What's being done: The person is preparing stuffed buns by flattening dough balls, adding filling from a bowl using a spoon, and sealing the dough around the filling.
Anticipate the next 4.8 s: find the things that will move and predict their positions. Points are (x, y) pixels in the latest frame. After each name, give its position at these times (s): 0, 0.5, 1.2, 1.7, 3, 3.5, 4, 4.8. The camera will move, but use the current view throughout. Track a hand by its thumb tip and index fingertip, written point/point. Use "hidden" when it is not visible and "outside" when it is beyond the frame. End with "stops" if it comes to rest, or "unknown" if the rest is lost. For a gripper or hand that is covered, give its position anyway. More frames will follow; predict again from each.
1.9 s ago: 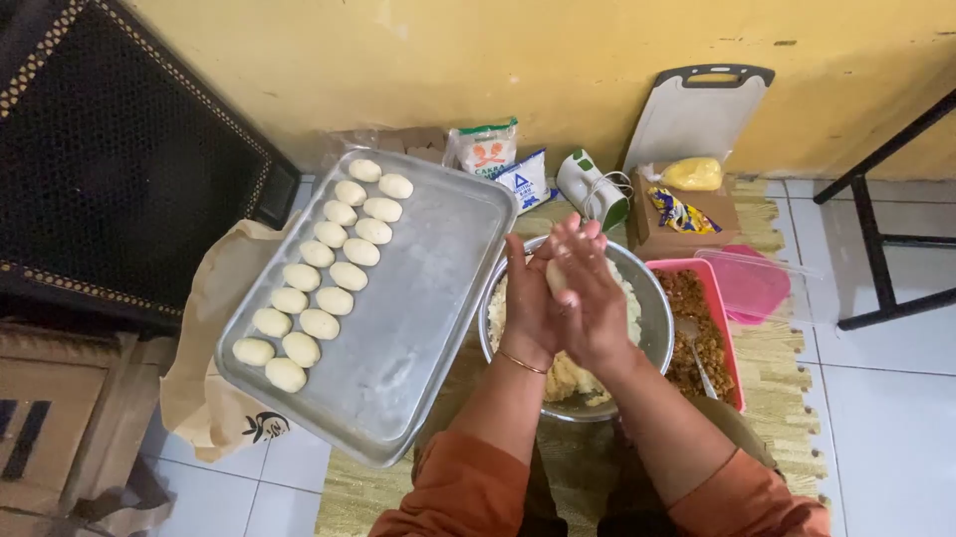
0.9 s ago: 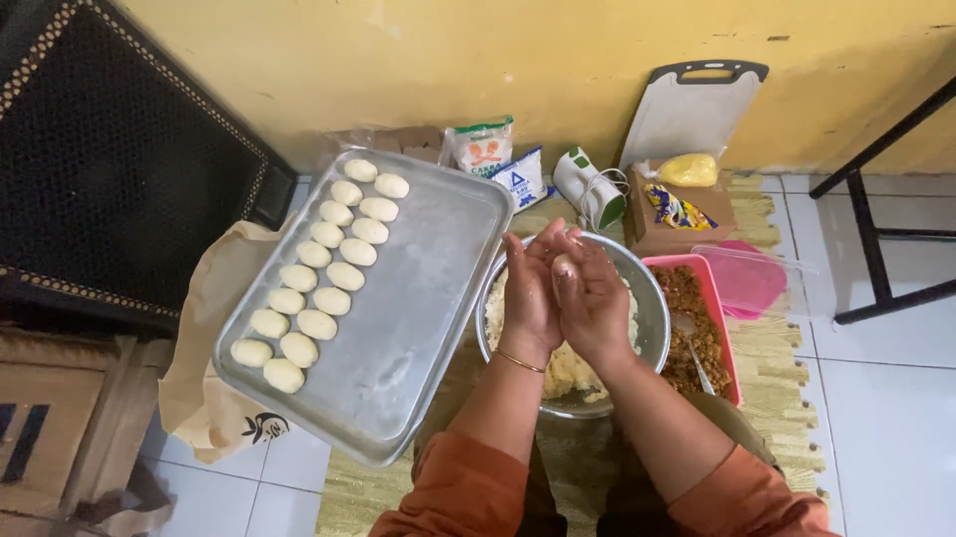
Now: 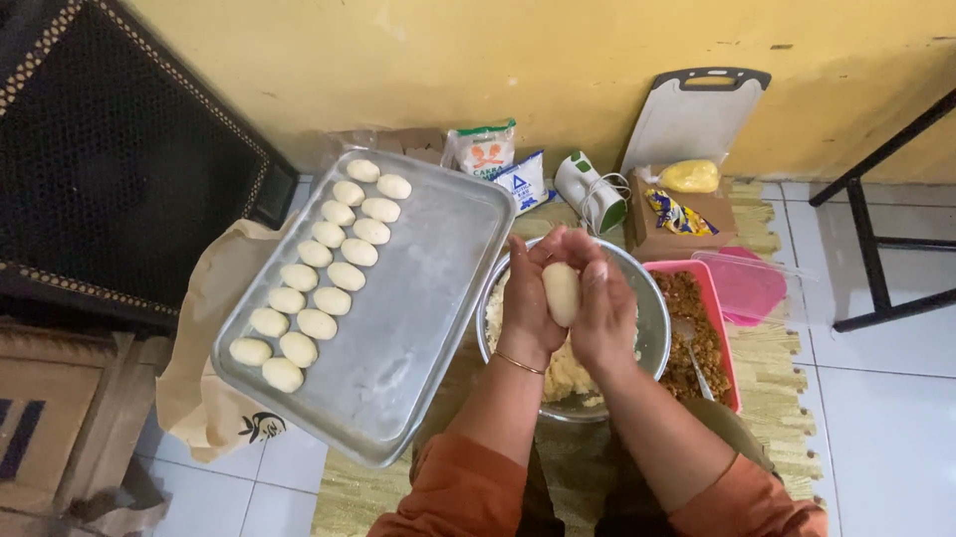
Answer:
oval stuffed dough bun: (560, 292) (558, 290) (566, 287) (580, 290) (601, 273) (597, 284) (602, 286) (588, 283)
left hand: (509, 239)/(559, 230) (491, 239)/(565, 216) (497, 243)/(563, 222) (527, 242)/(559, 224) (495, 251)/(515, 239) (503, 248)/(521, 241) (516, 250)/(534, 241) (500, 248)/(514, 236)
right hand: (604, 267)/(572, 235) (599, 296)/(550, 252) (591, 294)/(555, 249) (620, 247)/(574, 252) (637, 226)/(595, 231) (625, 232)/(592, 247) (625, 233)/(597, 250) (611, 232)/(579, 247)

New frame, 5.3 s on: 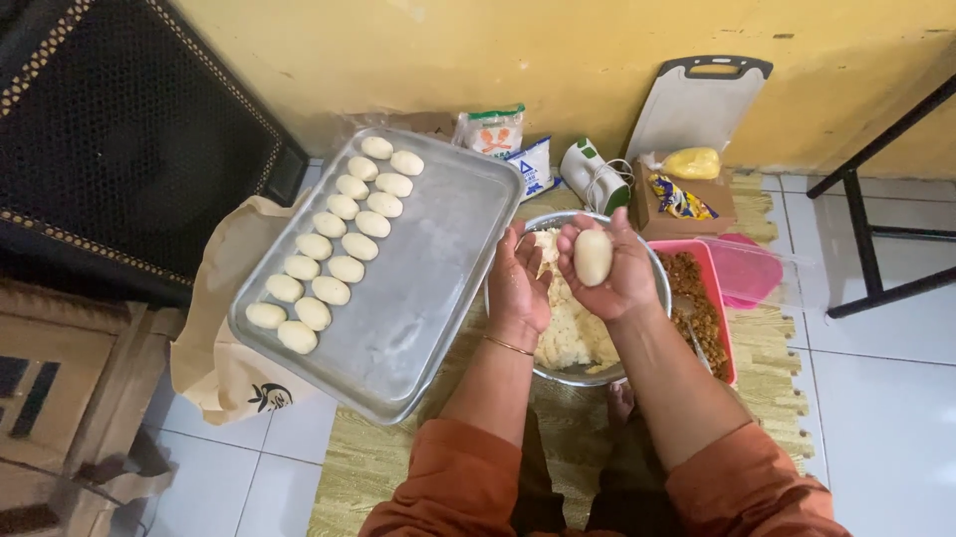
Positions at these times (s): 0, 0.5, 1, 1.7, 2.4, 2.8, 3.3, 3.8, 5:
oval stuffed dough bun: (593, 257) (587, 263) (589, 268) (587, 263) (549, 262) (563, 260) (560, 254) (585, 262) (577, 260)
left hand: (501, 223)/(514, 216) (502, 226)/(515, 216) (502, 226)/(515, 216) (508, 225)/(523, 216) (489, 237)/(498, 208) (451, 243)/(476, 203) (490, 217)/(509, 209) (498, 216)/(523, 210) (514, 215)/(535, 214)
right hand: (627, 207)/(581, 216) (612, 218)/(585, 224) (605, 223)/(586, 230) (611, 215)/(584, 226) (575, 233)/(548, 225) (604, 225)/(565, 220) (594, 216)/(562, 213) (600, 217)/(577, 221) (590, 219)/(567, 225)

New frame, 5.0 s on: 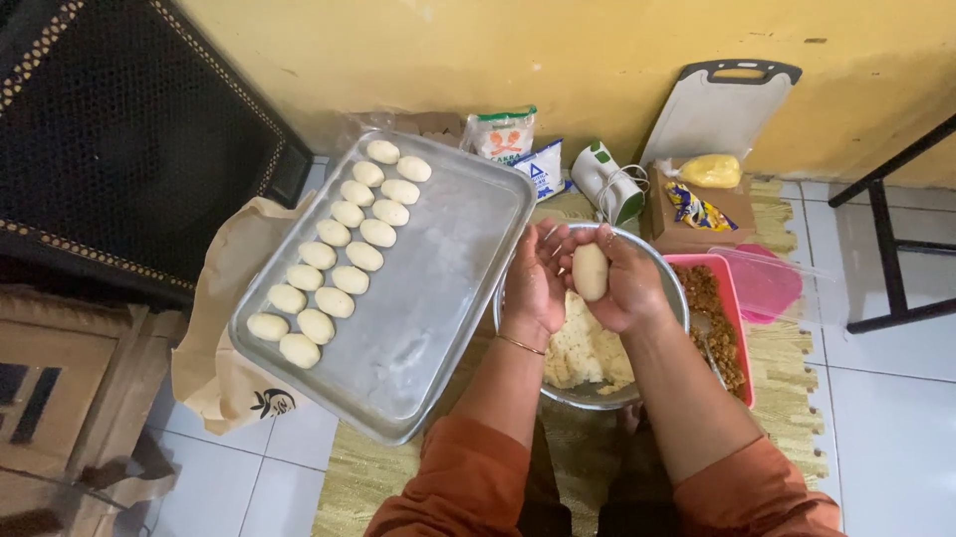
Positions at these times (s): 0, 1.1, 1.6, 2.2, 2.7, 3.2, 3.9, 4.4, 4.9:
oval stuffed dough bun: (590, 272) (556, 270) (554, 272) (556, 270) (527, 243) (458, 198) (446, 184) stops
left hand: (526, 225)/(547, 223) (522, 224)/(563, 230) (514, 226)/(581, 216) (502, 232)/(546, 225) (488, 235)/(504, 236) (438, 198)/(447, 192) (423, 183)/(436, 186) stops
right hand: (605, 230)/(581, 236) (590, 261)/(577, 216) (564, 282)/(539, 254) (561, 266)/(553, 242) (522, 267)/(524, 219) (460, 213)/(451, 182) (447, 191)/(443, 173) (448, 188)/(444, 173) (443, 184)/(438, 171)

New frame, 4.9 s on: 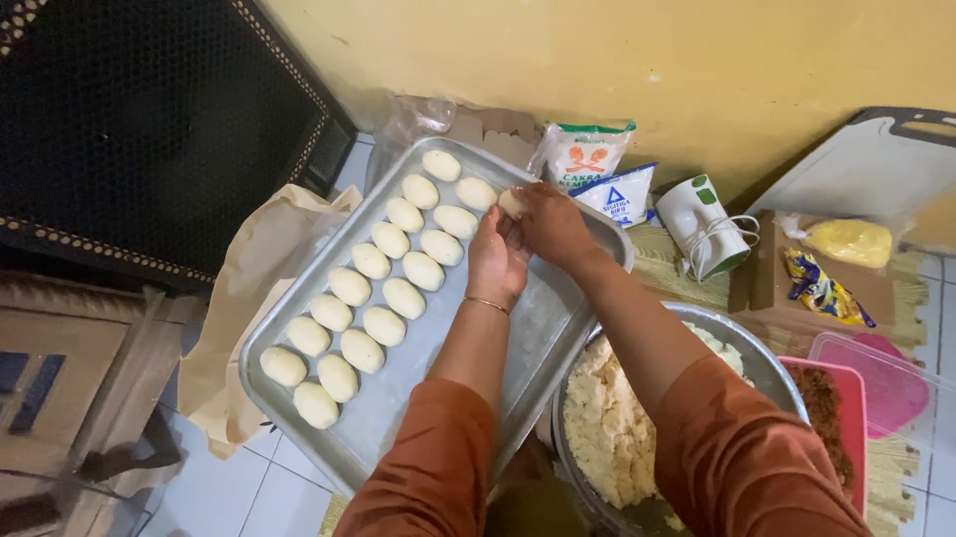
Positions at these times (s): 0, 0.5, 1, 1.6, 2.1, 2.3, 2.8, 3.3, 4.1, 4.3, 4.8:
oval stuffed dough bun: (512, 203) (541, 200) stops
piece of pale dough: hidden hidden hidden hidden hidden hidden hidden (745, 411) (758, 416) (762, 417) (772, 421)
left hand: (490, 204)/(505, 202) (483, 218)/(497, 216) (555, 292)/(576, 281) (668, 373)/(689, 353) (672, 366)/(688, 347) (671, 358)/(687, 340) (671, 352)/(691, 331) (636, 329)/(654, 308) (639, 332)/(658, 312) (637, 331)/(655, 312) (644, 332)/(656, 311)
right hand: (519, 212)/(515, 194) (554, 207)/(542, 189) (670, 314)/(663, 295) (675, 444)/(678, 430) (684, 435)/(686, 446) (690, 457)/(700, 423) (695, 443)/(697, 436) (741, 399)/(726, 370) (702, 459)/(697, 440) (705, 454)/(702, 431) (772, 389)/(771, 384)

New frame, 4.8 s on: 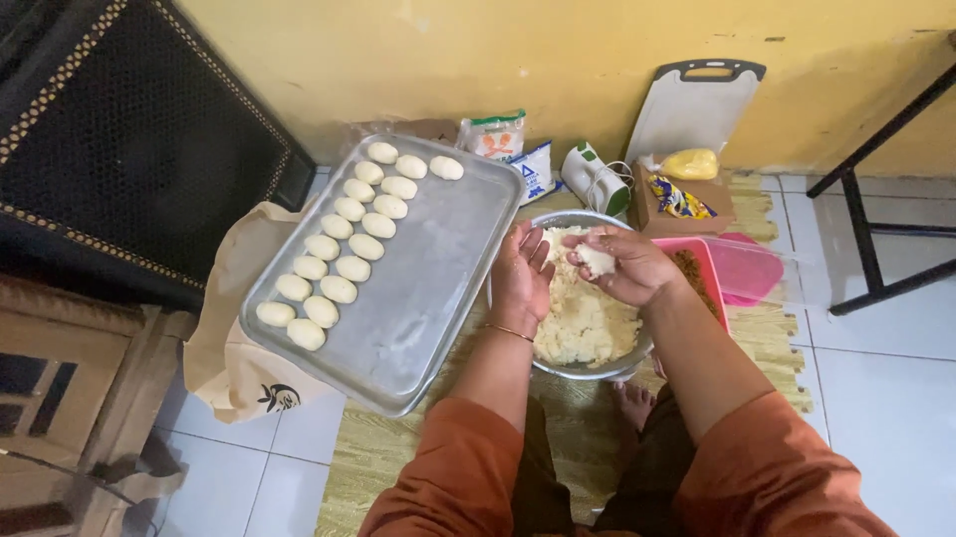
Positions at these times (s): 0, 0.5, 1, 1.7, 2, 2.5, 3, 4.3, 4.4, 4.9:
piece of pale dough: (596, 260) (555, 262) (559, 265) (546, 255) (545, 256) (545, 255) (551, 254) (568, 257) (566, 255) (551, 253)
left hand: (511, 226)/(524, 217) (524, 222)/(560, 226) (537, 212)/(568, 226) (528, 223)/(556, 211) (531, 227)/(551, 213) (520, 222)/(550, 210) (525, 218)/(560, 210) (566, 244)/(562, 205) (564, 241)/(561, 204) (523, 220)/(554, 205)
right hand: (591, 238)/(590, 234) (576, 263)/(557, 234) (567, 286)/(559, 253) (589, 353)/(592, 354) (593, 354)/(595, 358) (615, 265)/(602, 255) (568, 273)/(561, 265) (594, 256)/(594, 227) (590, 251)/(593, 222) (597, 257)/(594, 224)

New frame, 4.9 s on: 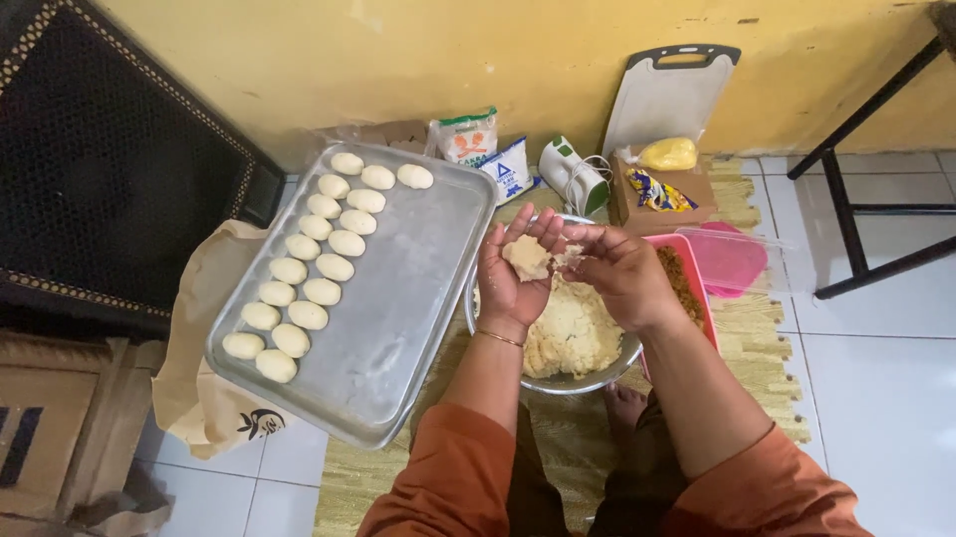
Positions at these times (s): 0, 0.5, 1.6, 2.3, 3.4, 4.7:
left hand: (495, 225)/(526, 207) (501, 225)/(529, 207) (494, 224)/(537, 201) (486, 228)/(545, 204) (479, 219)/(539, 189) (487, 216)/(545, 182)
right hand: (573, 262)/(568, 227) (569, 261)/(566, 238) (573, 278)/(560, 249) (546, 273)/(538, 250) (542, 318)/(534, 264) (534, 354)/(537, 278)

